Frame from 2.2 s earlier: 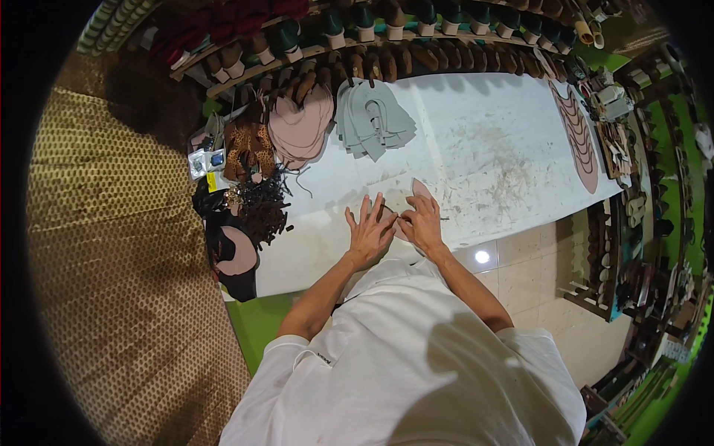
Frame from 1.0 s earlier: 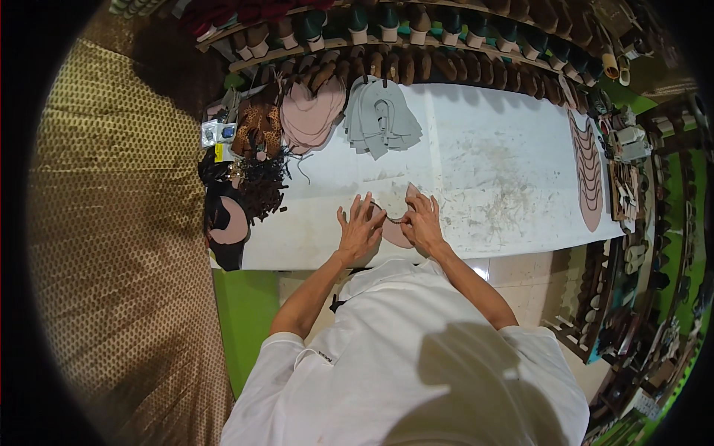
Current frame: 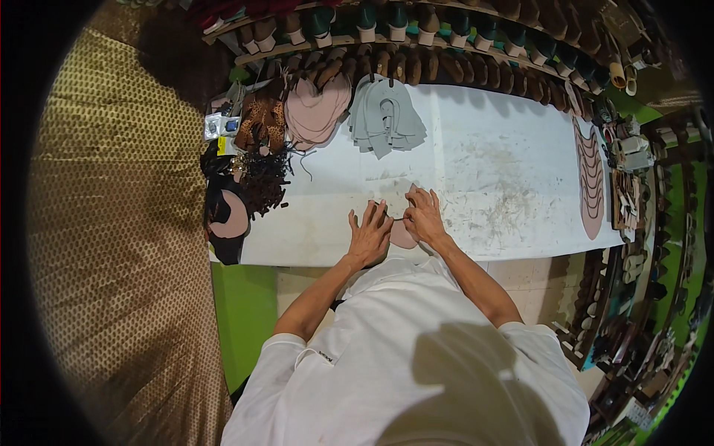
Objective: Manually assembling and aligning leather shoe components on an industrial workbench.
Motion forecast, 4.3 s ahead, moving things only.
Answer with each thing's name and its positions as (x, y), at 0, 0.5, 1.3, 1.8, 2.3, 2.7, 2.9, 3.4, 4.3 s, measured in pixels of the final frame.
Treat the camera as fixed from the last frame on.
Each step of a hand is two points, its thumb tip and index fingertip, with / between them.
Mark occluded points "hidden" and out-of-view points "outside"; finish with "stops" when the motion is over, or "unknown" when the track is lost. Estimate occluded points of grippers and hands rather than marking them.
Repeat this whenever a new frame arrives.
pink U-shaped leather shoe upper: (402, 233) (406, 233) (407, 232) (409, 231) (411, 230) (413, 229) stops
left hand: (387, 235)/(391, 219) (394, 237)/(396, 218) (394, 236)/(398, 219) (394, 237)/(399, 217) (397, 235)/(402, 216) (402, 235)/(405, 219) stops
right hand: (408, 221)/(408, 219) (408, 220)/(407, 218) (419, 221)/(421, 219) (421, 215)/(423, 213) (420, 213)/(419, 210) (419, 213)/(421, 209) (422, 213)/(423, 208) (421, 205)/(425, 202) (418, 201)/(420, 199)

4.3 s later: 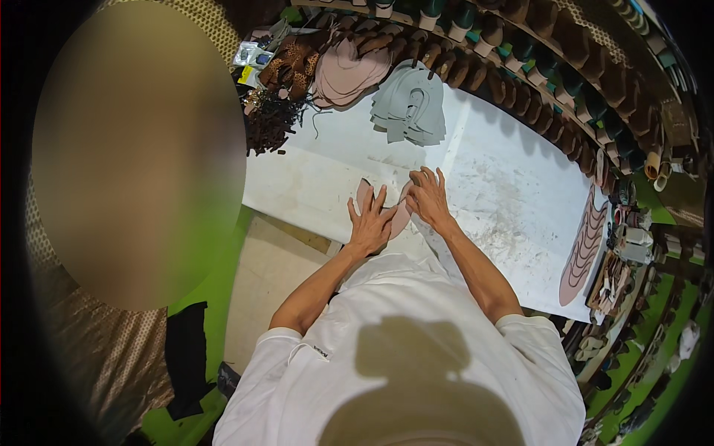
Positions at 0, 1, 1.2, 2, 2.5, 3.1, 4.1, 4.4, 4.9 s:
left hand: (387, 224)/(396, 209) (393, 221)/(400, 204) (393, 221)/(400, 204) (397, 216)/(401, 202) (396, 214)/(403, 199) stops
right hand: (411, 198)/(413, 197) (409, 194)/(408, 193) (409, 194)/(407, 191) (411, 199)/(416, 195) (412, 189)/(414, 184) (412, 190)/(412, 185) (412, 184)/(410, 176) (412, 183)/(410, 176) (410, 184)/(413, 182)

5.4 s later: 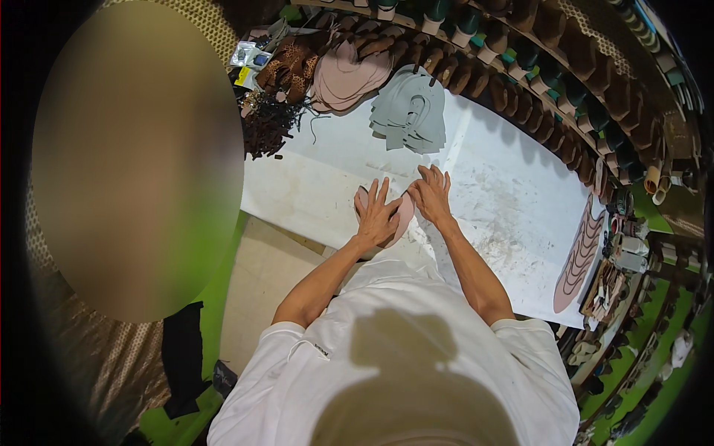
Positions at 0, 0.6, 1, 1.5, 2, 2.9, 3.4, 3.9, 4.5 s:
pink U-shaped leather shoe upper: (403, 222) (402, 222) (403, 222) (401, 222) (387, 229) (383, 226) (382, 226) (395, 230) (455, 302)
left hand: (397, 216)/(402, 201) (397, 215)/(401, 200) (396, 215)/(403, 198) (396, 215)/(402, 198) (371, 225)/(378, 211) (365, 222)/(350, 200) (359, 206)/(357, 207) (369, 218)/(365, 214) (427, 290)/(422, 284)
right hand: (411, 190)/(414, 189) (411, 189)/(415, 187) (410, 188)/(414, 188) (413, 198)/(408, 191) (407, 222)/(398, 210) (409, 216)/(418, 205) (410, 209)/(414, 209) (423, 214)/(424, 213) (478, 289)/(479, 286)

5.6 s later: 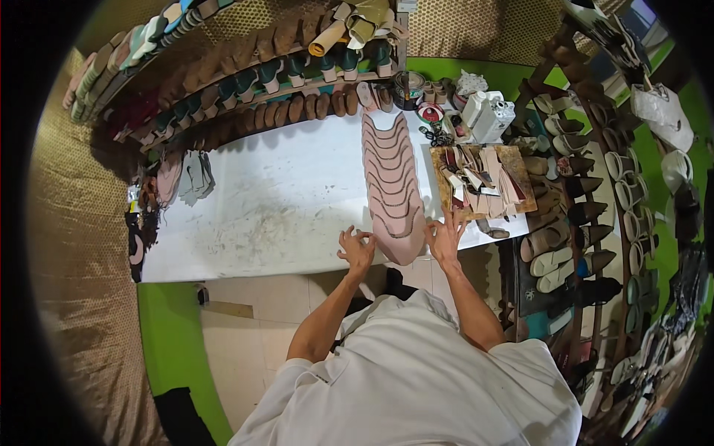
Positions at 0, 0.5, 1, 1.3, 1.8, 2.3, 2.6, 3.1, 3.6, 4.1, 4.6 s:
left hand: (376, 238)/(372, 238) (375, 235)/(373, 235) (374, 234)/(372, 236) (378, 236)/(369, 222) (376, 245)/(361, 228) (302, 269)/(281, 258) (254, 290)/(235, 281) unknown
right hand: (426, 230)/(429, 228) (425, 224)/(429, 222) (425, 223)/(429, 223) (421, 229)/(424, 221) (406, 236)/(408, 227) (322, 252)/(319, 242) (270, 269)/(267, 261) (232, 260)/(230, 255) (187, 218)/(187, 215) (180, 195)/(178, 192) (184, 194)/(183, 194)

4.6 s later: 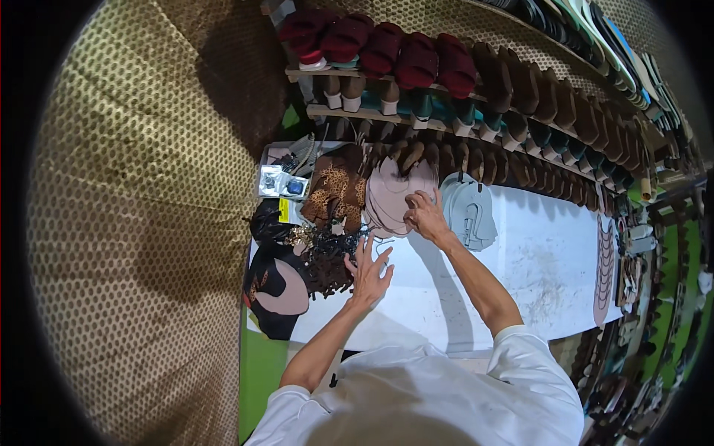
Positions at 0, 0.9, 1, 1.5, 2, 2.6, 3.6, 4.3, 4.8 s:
pink U-shaped leather shoe upper: (396, 204) (393, 185) (394, 178) (453, 196) (462, 313) (457, 318) stops
thin black trim strip: hidden hidden hidden hidden hidden hidden (315, 243) (360, 254) (379, 325)
left hand: (392, 270)/(392, 251) (408, 242)/(408, 221) (409, 241)/(410, 219) (402, 266)/(402, 241) (389, 316)/(385, 297) (342, 272)/(330, 254) (305, 274)/(302, 258) (351, 262)/(355, 253) (361, 327)/(360, 319)
right hand: (411, 223)/(410, 222) (406, 180)/(407, 178) (408, 171)/(410, 168) (463, 211)/(463, 204) (465, 327)/(466, 320) (432, 303)/(435, 291) (320, 235)/(329, 234) (378, 248)/(377, 242) (399, 322)/(401, 320)

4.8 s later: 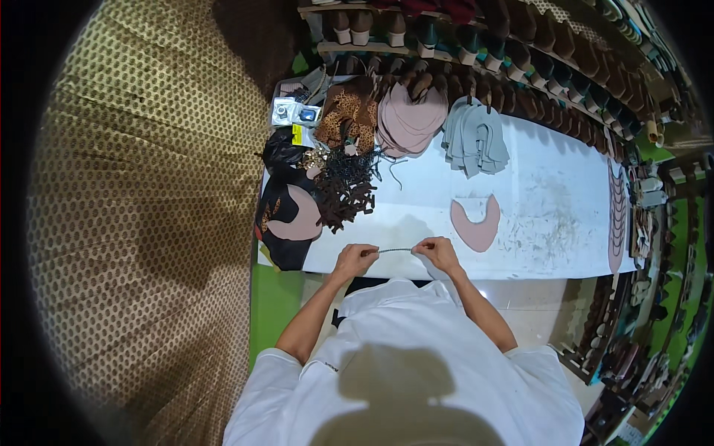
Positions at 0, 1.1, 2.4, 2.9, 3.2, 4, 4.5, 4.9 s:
thin black trim strip: hidden (368, 150) (368, 123) (414, 107) (413, 140) (398, 238) stops
left hand: (376, 255)/(375, 247) (344, 238)/(341, 223) (364, 134)/(369, 126) (378, 172)/(377, 146) (399, 148)/(402, 137) (376, 244)/(378, 236) (355, 251)/(358, 244) (360, 260)/(359, 255)
right hand: (415, 249)/(418, 248) (370, 153)/(368, 147) (372, 122)/(373, 116) (424, 106)/(426, 104) (421, 144)/(419, 136) (422, 242)/(419, 237) (430, 251)/(429, 246) (434, 255)/(436, 254)

